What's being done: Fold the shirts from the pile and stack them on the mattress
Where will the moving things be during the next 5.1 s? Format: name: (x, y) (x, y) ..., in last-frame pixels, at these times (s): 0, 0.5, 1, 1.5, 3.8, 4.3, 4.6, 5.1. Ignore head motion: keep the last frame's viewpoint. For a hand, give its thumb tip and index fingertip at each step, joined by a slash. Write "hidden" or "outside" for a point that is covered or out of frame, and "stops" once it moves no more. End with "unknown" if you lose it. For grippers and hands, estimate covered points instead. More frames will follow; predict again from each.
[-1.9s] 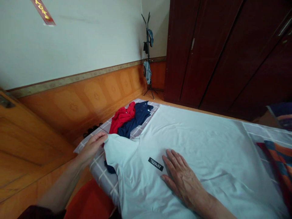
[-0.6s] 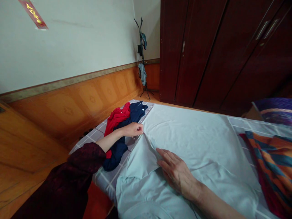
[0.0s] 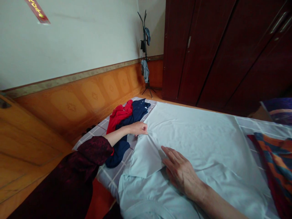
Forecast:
pale mint T-shirt: (191, 152) (191, 153) (192, 154) (192, 152) (186, 154) (188, 154) (183, 151) (178, 161)
left hand: (148, 134)/(144, 134) (139, 182)/(141, 164) (125, 175)/(137, 170) (124, 181)/(132, 181) (175, 108)/(172, 104) (185, 128)/(184, 117) (163, 152)/(166, 138) (120, 210)/(126, 216)

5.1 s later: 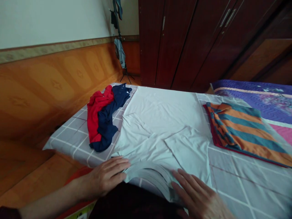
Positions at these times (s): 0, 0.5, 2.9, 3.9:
pale mint T-shirt: (162, 129) (160, 131) (160, 116) (162, 115)
left hand: (120, 177)/(125, 178) (116, 177)/(127, 174) (141, 96)/(140, 95) (156, 99)/(158, 93)
right hand: (181, 204)/(171, 187) (199, 208)/(184, 189) (191, 103)/(191, 104) (212, 136)/(207, 129)

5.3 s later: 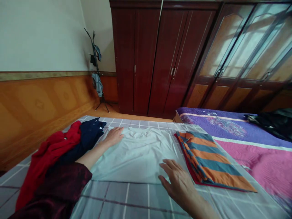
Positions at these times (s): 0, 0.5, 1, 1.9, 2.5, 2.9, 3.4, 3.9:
pale mint T-shirt: (139, 153) (142, 152) (138, 152) (132, 146) (131, 143) (130, 151) (139, 153) (134, 153)
left hand: (123, 135)/(125, 130) (115, 130)/(115, 132) (104, 148)/(101, 148) (90, 167)/(87, 168) (91, 168)/(88, 168) (90, 168)/(85, 169) (122, 145)/(125, 143) (128, 145)/(126, 136)
right hand: (163, 175)/(160, 167) (105, 195)/(106, 167) (107, 189)/(108, 167) (112, 132)/(115, 129) (107, 128)/(110, 125) (104, 138)/(106, 130) (127, 143)/(129, 139) (129, 139)/(132, 133)

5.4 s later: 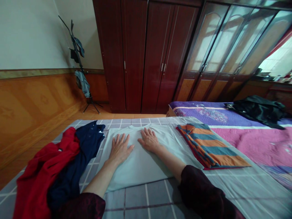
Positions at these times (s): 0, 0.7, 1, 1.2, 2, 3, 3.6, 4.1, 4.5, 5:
left hand: (133, 146)/(129, 135) (133, 147)/(130, 138) (138, 150)/(139, 140) (143, 157)/(145, 146) (135, 150)/(132, 140) unknown
right hand: (137, 141)/(140, 133) (153, 150)/(154, 139) (152, 156)/(152, 143) (157, 157)/(157, 144) (164, 156)/(163, 144) (165, 137)/(169, 132) (154, 170)/(152, 154) (188, 162)/(187, 151) (185, 153)/(189, 154) (184, 151)/(184, 154)

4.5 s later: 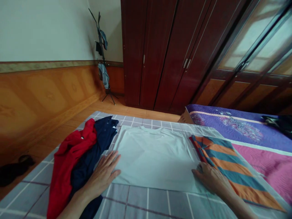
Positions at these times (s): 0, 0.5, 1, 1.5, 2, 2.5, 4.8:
pale mint T-shirt: (153, 155) (152, 157) (140, 155) (131, 152) (135, 152) (154, 176) (158, 173)
left hand: (118, 170)/(121, 156) (112, 162)/(115, 151) (107, 156)/(110, 152) (103, 168)/(113, 158) (105, 176)/(107, 179) (139, 177)/(134, 184) (147, 155)/(146, 143)
right hand: (195, 170)/(199, 171) (194, 168)/(194, 171) (136, 151)/(133, 146) (144, 182)/(138, 177) (161, 176)/(156, 180) (190, 184)/(181, 178) unknown

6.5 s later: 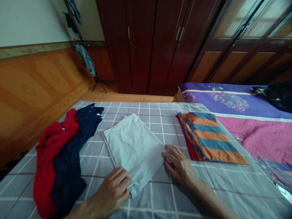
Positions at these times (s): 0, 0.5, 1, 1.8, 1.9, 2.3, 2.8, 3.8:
left hand: (129, 186)/(131, 188) (130, 179)/(133, 181) (129, 194)/(132, 191) (127, 187)/(130, 190) (126, 189)/(128, 192) (127, 196)/(127, 201) (127, 194)/(127, 203) (136, 154)/(133, 138)
right hand: (167, 161)/(162, 154) (157, 167)/(155, 160) (164, 155)/(159, 151) (167, 149)/(164, 147) (168, 149)/(164, 147) (170, 150)/(165, 147) (169, 155)/(165, 155) (158, 159)/(158, 163)

